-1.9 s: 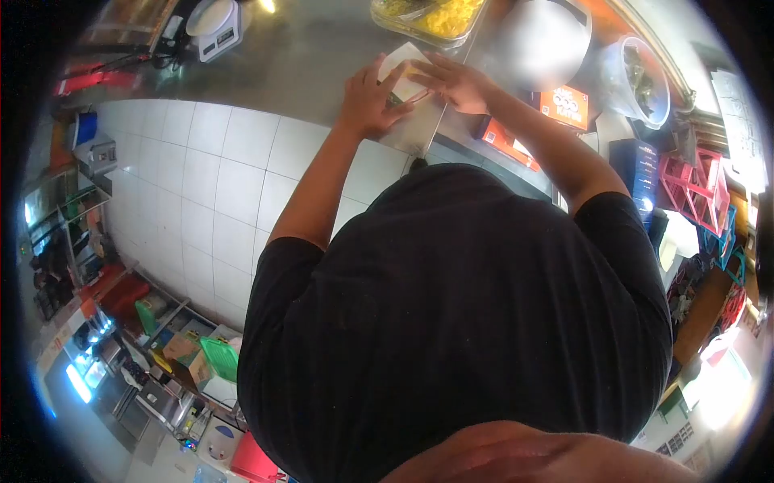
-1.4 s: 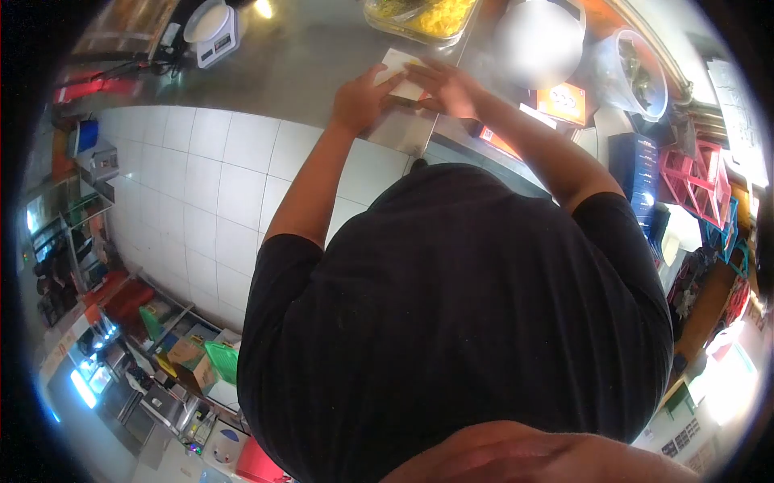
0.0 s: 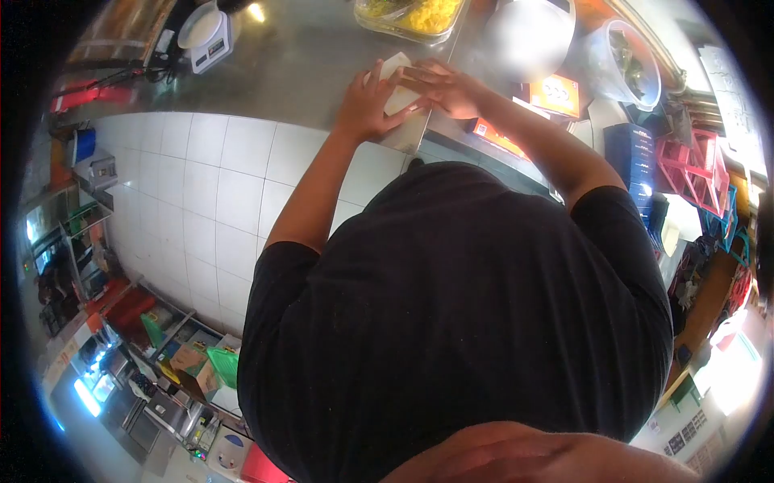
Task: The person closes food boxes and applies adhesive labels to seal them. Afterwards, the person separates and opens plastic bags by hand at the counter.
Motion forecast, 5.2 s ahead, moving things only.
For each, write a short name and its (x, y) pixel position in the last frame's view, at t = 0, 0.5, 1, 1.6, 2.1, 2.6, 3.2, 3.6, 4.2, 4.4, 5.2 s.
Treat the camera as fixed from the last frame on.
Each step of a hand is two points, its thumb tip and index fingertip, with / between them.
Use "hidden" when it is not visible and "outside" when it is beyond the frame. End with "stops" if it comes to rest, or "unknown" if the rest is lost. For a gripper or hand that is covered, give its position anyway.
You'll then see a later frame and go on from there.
white food box with yellow print: (399, 83) (398, 84) (399, 83) (393, 85) (415, 93) (534, 120) (555, 137) (547, 133) (545, 130) (542, 127) (540, 123)
left hand: (406, 109)/(402, 70) (409, 112)/(411, 73) (406, 117)/(411, 84) (410, 114)/(404, 79) (427, 117)/(425, 81) (521, 143)/(545, 133) (535, 157)/(566, 144) (529, 152)/(558, 141) (532, 153)/(549, 135) (531, 151)/(546, 135) (530, 148)/(546, 123)
right hand: (424, 98)/(397, 79) (424, 103)/(405, 77) (427, 97)/(413, 72) (422, 114)/(405, 84) (448, 90)/(455, 61) (618, 156)/(629, 148) (665, 256)/(662, 255) (661, 243)/(657, 245) (652, 254)/(647, 256) (641, 257)/(638, 261) (568, 160)/(552, 155)

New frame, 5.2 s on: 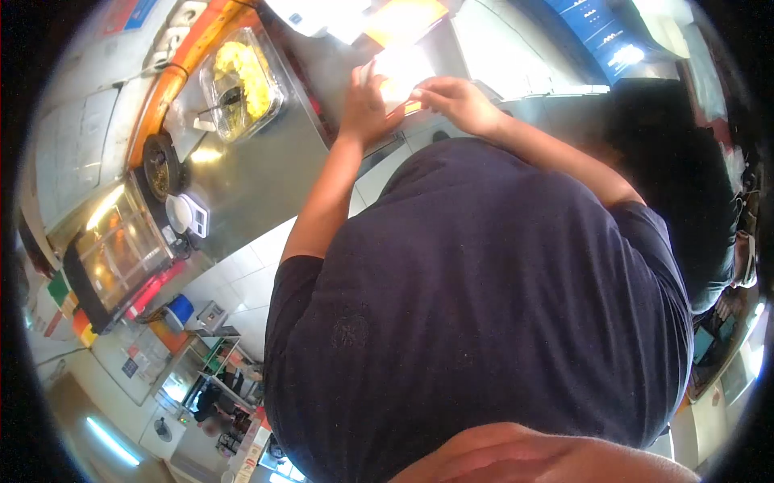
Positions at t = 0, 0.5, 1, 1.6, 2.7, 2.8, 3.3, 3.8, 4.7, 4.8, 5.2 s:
white food box with yellow print: (387, 77) (389, 76) (392, 78) (386, 77) (385, 79) (384, 80) (347, 80) (351, 98) stops
left hand: (406, 104)/(391, 71) (404, 107)/(383, 81) (397, 113)/(396, 93) (389, 101)/(384, 77) (393, 100)/(388, 76) (394, 101)/(388, 78) (359, 102)/(340, 84) (365, 121)/(341, 94) (420, 104)/(412, 82) (421, 106)/(413, 83) (419, 103)/(415, 74)
right hand: (417, 94)/(412, 99) (402, 108)/(409, 114) (411, 106)/(416, 103) (428, 117)/(421, 88) (422, 105)/(418, 96) (421, 104)/(418, 96) (427, 112)/(420, 91) (415, 112)/(421, 111) (427, 107)/(440, 91) (427, 104)/(430, 89) (439, 97)/(426, 90)

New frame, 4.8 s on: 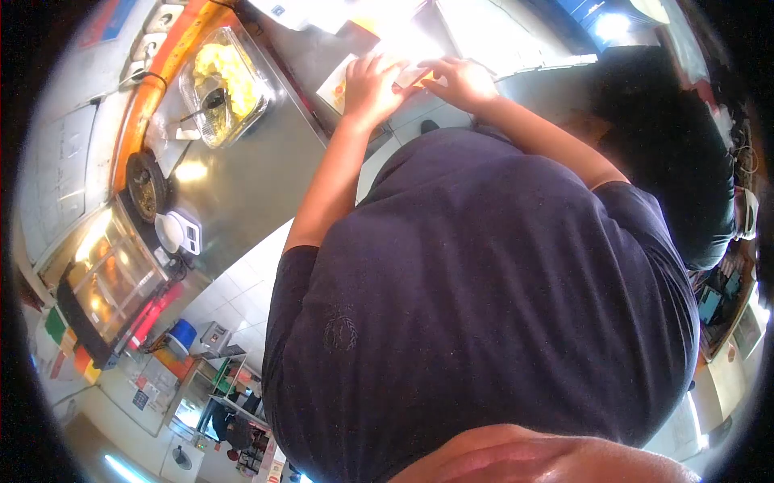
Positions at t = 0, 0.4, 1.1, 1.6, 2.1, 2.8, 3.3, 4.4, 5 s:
white food box with yellow print: (406, 58) (407, 54) (407, 50) (409, 52) (419, 52) (419, 51) (423, 40) (423, 40) (445, 35)
left hand: (419, 85)/(408, 62) (415, 83)/(408, 54) (414, 83)/(408, 56) (415, 81)/(408, 53) (416, 83)/(411, 53) (418, 83)/(411, 53) (435, 68)/(423, 38) (434, 66)/(424, 37) (450, 63)/(440, 35)
right hand: (425, 82)/(425, 68) (434, 75)/(421, 70) (418, 65)/(412, 60) (413, 53)/(415, 54) (468, 53)/(469, 50) (606, 111)/(606, 120) (672, 27)/(672, 27) (654, 33)/(654, 39) (533, 44)/(525, 51)

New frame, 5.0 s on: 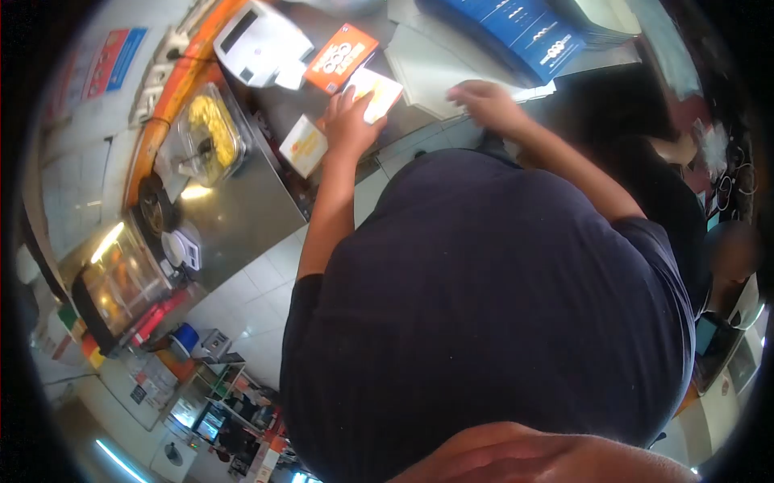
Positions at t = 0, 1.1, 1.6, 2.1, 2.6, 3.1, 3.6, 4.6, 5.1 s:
white food box with yellow print: (304, 145) (304, 145) (304, 145) (312, 142) (320, 90) (290, 131) (287, 113) stops
white food box with yellow print: (374, 94) (363, 104) (367, 111) (405, 76) (384, 64) (397, 68) (407, 81) stops
left hand: (383, 120)/(373, 93) (371, 130)/(368, 110) (353, 143)/(338, 109) (308, 145)/(293, 147) (303, 93)/(303, 99) (276, 133)/(277, 137) (286, 130)/(267, 129) (355, 81)/(347, 74) (367, 76)/(355, 56)
right hand: (452, 93)/(450, 99) (383, 118)/(392, 122) (377, 98)/(388, 88) (411, 76)/(433, 69) (391, 61)/(411, 55) (405, 63)/(422, 55) (430, 62)/(438, 40) outside (356, 55)/(366, 51)

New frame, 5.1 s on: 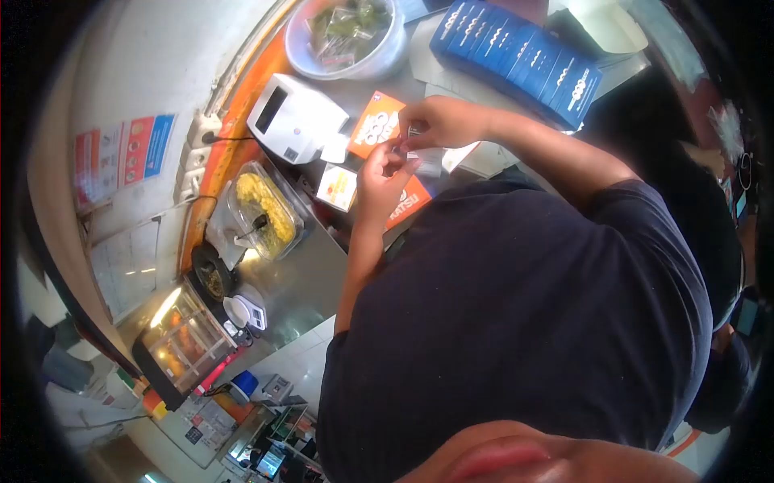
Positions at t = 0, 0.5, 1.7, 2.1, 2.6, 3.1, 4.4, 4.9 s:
white paper receipt: (398, 152) (385, 228) (374, 146) (382, 145) (384, 138) (387, 142) (384, 147) (382, 146)
left hand: (419, 164)/(402, 141) (370, 222)/(357, 207) (373, 141)/(359, 122) (381, 148)/(360, 133) (384, 135)/(354, 130) (389, 141)/(362, 138) (391, 146)/(362, 129) (396, 146)/(363, 128)
right hand: (407, 149)/(413, 139) (381, 207)/(385, 196) (407, 193)/(410, 174) (408, 192)/(401, 184) (387, 128)/(378, 111) (402, 139)/(396, 122) (646, 35)/(645, 36) (622, 41)/(622, 45)

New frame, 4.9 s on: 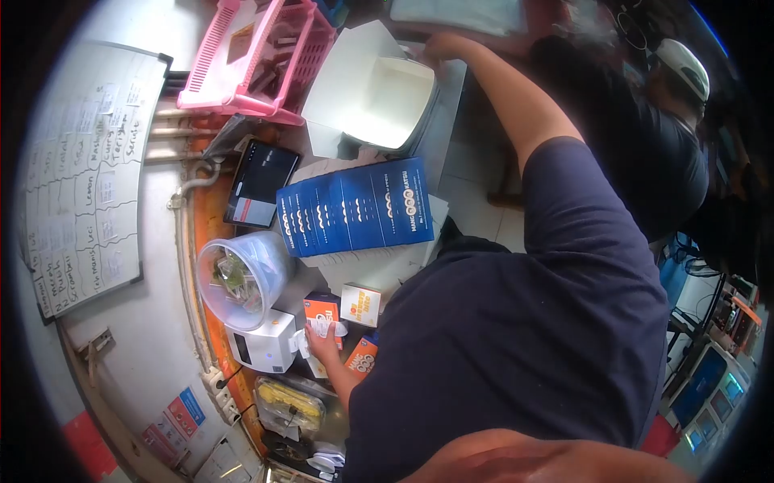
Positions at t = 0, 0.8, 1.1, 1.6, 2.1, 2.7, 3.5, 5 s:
right hand: (425, 66)/(430, 69) (461, 57)/(467, 62) (456, 57)/(467, 63) (462, 50)/(466, 56) (455, 65)/(453, 61) (453, 58)/(458, 62) (333, 299)/(331, 291) (316, 332)/(315, 319)

